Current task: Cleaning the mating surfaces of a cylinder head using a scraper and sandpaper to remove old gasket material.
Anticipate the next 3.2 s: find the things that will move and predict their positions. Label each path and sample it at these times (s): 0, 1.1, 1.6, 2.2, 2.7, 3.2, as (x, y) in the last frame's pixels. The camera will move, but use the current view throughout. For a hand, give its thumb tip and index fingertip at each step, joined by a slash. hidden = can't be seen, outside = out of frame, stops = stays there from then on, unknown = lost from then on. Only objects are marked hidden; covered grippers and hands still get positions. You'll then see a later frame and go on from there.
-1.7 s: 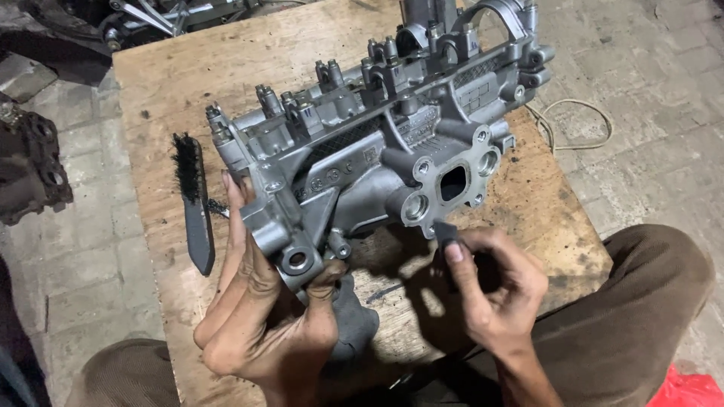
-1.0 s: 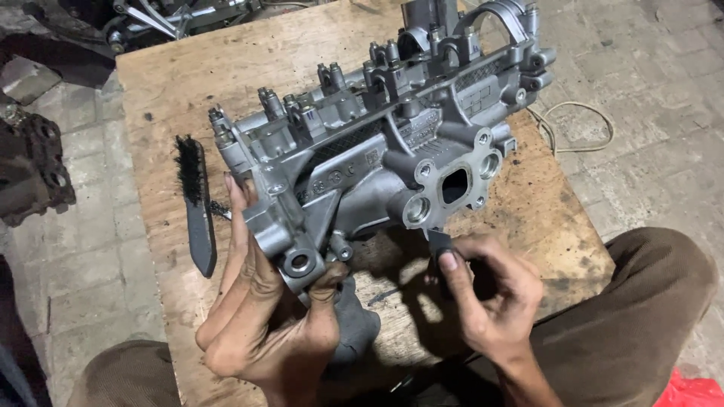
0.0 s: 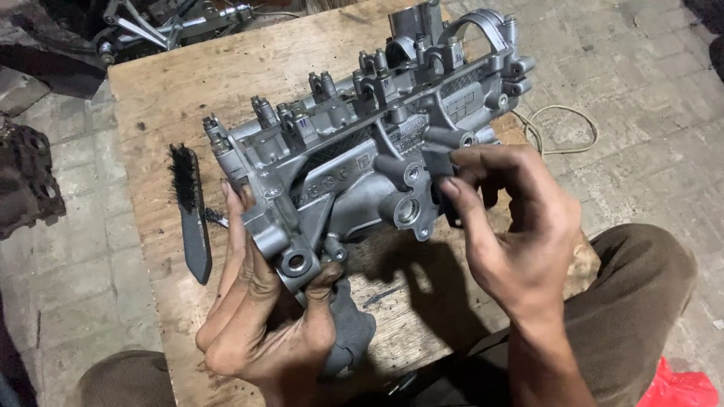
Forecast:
flat metal scraper blade: (447, 190) (440, 176) (447, 162) (437, 177) (443, 164) (475, 175)
left hand: (329, 261)/(271, 226) (340, 257)/(277, 216) (339, 259)/(278, 217) (340, 268)/(281, 216) (336, 274)/(277, 217) (327, 271)/(287, 230)
right hand: (445, 184)/(459, 161) (443, 190)/(443, 188) (442, 196)/(434, 187) (435, 195)/(434, 194) (435, 192)/(436, 186) (476, 192)/(477, 191)

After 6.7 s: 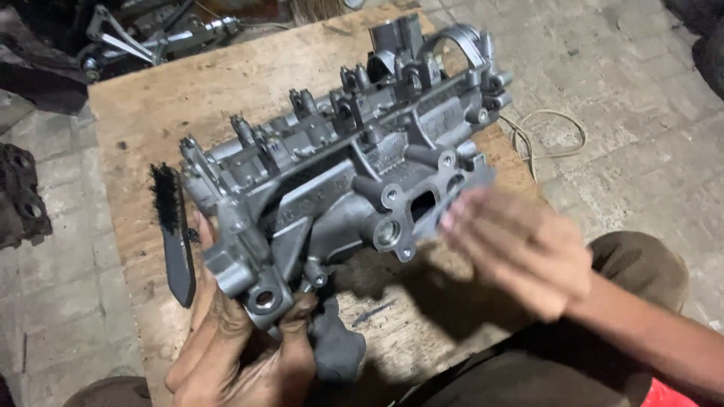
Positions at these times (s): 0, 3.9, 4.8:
flat metal scraper blade: (455, 201) (452, 272) (447, 274)
left hand: (298, 295)/(253, 260) (314, 304)/(253, 254) (318, 295)/(252, 253)
right hand: (450, 229)/(447, 221) (449, 279)/(461, 268) (444, 297)/(447, 285)

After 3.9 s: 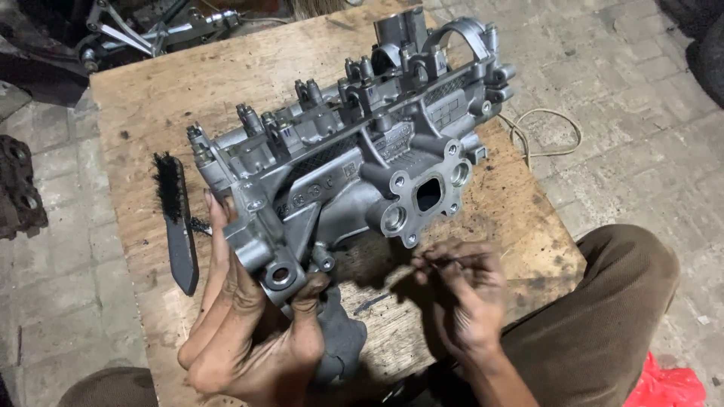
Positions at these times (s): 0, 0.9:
right hand: (445, 267)/(456, 256) (440, 284)/(443, 274)

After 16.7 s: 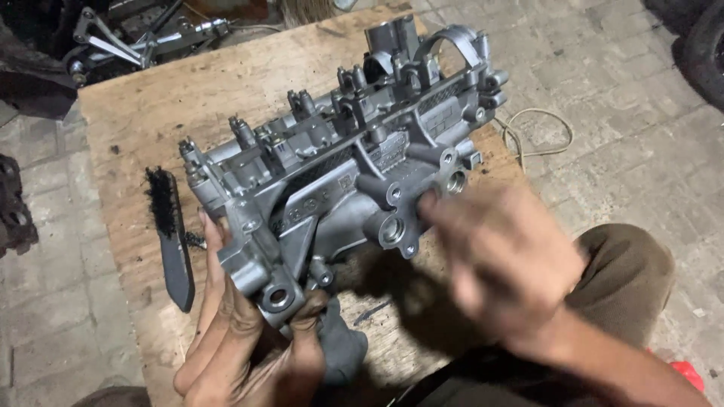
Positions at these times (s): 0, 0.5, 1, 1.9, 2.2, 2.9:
silver aluminium cylinder head: hidden hidden (340, 174) (315, 116) (288, 114) (307, 108)
flat metal scraper blade: hidden hidden (370, 323) (418, 288) stops
right hand: (440, 242)/(426, 218) (441, 235)/(424, 222) (405, 329)/(386, 295) (424, 297)/(425, 287) (419, 292)/(420, 283) (424, 283)/(425, 275)

